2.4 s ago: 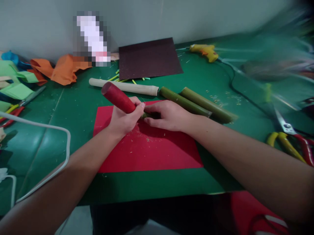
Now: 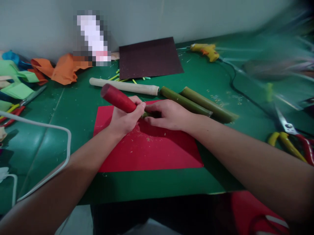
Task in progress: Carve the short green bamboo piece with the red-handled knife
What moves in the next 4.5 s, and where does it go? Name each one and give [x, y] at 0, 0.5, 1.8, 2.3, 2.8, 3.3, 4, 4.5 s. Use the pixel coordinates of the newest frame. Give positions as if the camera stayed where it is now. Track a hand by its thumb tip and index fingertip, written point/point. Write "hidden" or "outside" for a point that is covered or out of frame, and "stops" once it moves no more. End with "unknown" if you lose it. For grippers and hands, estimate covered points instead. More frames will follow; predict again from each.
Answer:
red-handled carving knife: [120, 99] [120, 99] [122, 98] [120, 101] [119, 106] [119, 99] [120, 98] [122, 97]

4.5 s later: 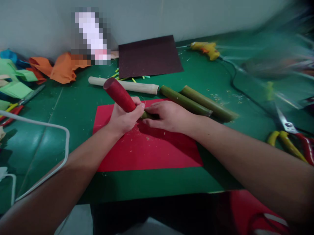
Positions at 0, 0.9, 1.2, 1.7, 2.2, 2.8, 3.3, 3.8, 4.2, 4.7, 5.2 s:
right hand: [144, 120]/[144, 119] [143, 123]/[152, 121] [144, 122]/[153, 121] [144, 123]/[151, 120] [143, 124]/[148, 120] stops

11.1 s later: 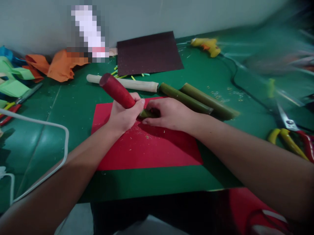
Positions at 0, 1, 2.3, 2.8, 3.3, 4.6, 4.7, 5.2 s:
red-handled carving knife: [119, 92] [119, 93] [117, 95] [117, 95] [112, 92] [118, 90] [118, 90] [116, 94]
left hand: [144, 102]/[139, 112] [143, 100]/[138, 110] [143, 98]/[139, 109] [145, 98]/[139, 108] [141, 95]/[136, 110] [141, 100]/[136, 109] stops

